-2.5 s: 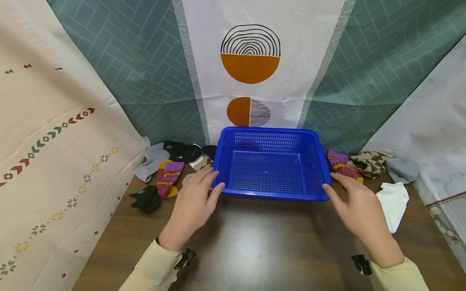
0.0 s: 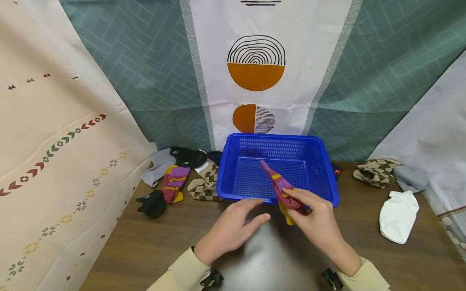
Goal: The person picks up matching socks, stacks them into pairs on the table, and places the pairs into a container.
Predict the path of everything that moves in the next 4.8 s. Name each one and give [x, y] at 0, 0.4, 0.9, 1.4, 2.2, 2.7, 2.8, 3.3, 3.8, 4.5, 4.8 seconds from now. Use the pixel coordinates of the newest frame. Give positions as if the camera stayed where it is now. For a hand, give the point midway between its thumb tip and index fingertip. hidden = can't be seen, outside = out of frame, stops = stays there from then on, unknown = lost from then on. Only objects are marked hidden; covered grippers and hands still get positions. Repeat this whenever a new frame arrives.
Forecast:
maroon and purple striped sock: [282, 192] [263, 196] [263, 208] [265, 207] [267, 211] [259, 216] [260, 223] [263, 222] [271, 228] stops
left hand: [266, 209] [262, 197] [262, 203] [258, 206] [261, 203] [262, 209] [263, 213] [238, 210] [220, 216] [229, 223] [229, 218]
right hand: [283, 200] [263, 213] [278, 190] [278, 191] [269, 206] [270, 200] [264, 204] [277, 232] [305, 227] [310, 229] [314, 225]

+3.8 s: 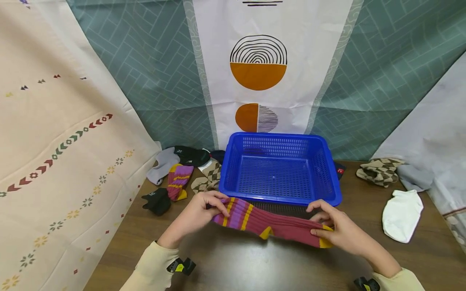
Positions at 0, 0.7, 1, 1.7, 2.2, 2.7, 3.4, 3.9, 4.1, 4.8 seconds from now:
maroon and purple striped sock: [178, 181] [178, 181] [178, 181] [178, 181] [178, 181] [178, 181] [178, 181] [184, 169] [186, 170] [191, 155]
left hand: [222, 212] [232, 220] [232, 216] [235, 218] [236, 220] [236, 219] [184, 178] [184, 184] [184, 187] [185, 164]
right hand: [307, 224] [312, 227] [316, 223] [303, 224] [304, 223] [303, 223] [303, 223] [301, 223] [300, 223] [294, 221]

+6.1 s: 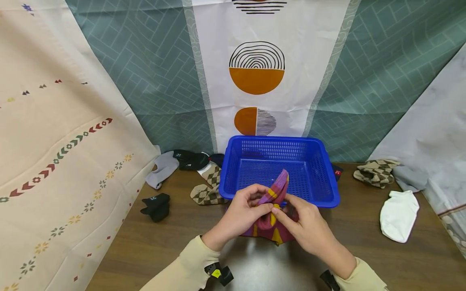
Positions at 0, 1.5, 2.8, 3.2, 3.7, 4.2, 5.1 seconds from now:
maroon and purple striped sock: [273, 200] [277, 207] [283, 203] [278, 198] [268, 193] [272, 195] [278, 225]
left hand: [271, 201] [265, 190] [225, 194] [219, 186] [216, 182] [223, 189] [232, 215]
right hand: [273, 206] [290, 195] [313, 194] [313, 195] [313, 195] [320, 201] [316, 226]

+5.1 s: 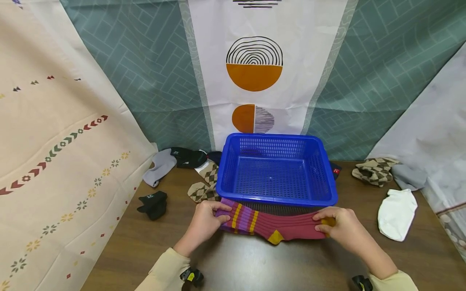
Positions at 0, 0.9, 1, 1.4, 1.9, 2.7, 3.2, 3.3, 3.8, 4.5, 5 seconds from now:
maroon and purple striped sock: [274, 226] [273, 227] [273, 227] [273, 226] [272, 225] [273, 227] [272, 229] [273, 229] [273, 229] [274, 236] [277, 238]
left hand: [229, 214] [228, 218] [228, 218] [228, 217] [230, 214] [229, 218] [220, 209] [220, 208] [226, 214] [231, 220] [236, 216]

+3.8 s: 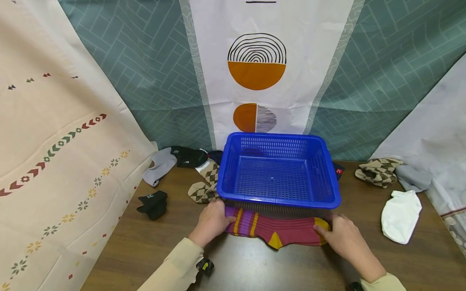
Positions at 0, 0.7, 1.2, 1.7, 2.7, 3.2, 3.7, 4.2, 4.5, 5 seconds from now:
maroon and purple striped sock: [275, 230] [275, 238] [278, 241] [278, 243] [279, 187] [278, 172] [277, 176] stops
left hand: [227, 215] [232, 221] [237, 218] [234, 228] [232, 179] [238, 164] [241, 165] [240, 165] [240, 167] [246, 164]
right hand: [319, 227] [314, 229] [316, 233] [322, 240] [330, 188] [317, 167] [310, 170] [309, 171] [311, 176] [307, 170]

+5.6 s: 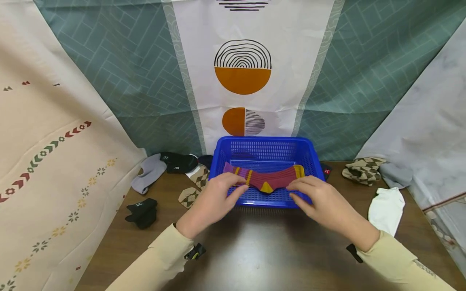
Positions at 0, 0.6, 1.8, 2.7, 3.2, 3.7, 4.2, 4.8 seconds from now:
brown checkered sock: [363, 170] [363, 170] [365, 166] [334, 162] [278, 186] [251, 199] [252, 207] [256, 209]
left hand: [244, 186] [252, 224] [245, 226] [249, 226] [259, 209] [257, 195] [256, 198] [261, 192]
right hand: [288, 195] [291, 213] [341, 172] [340, 153] [289, 180] [251, 215] [265, 197] [262, 200]

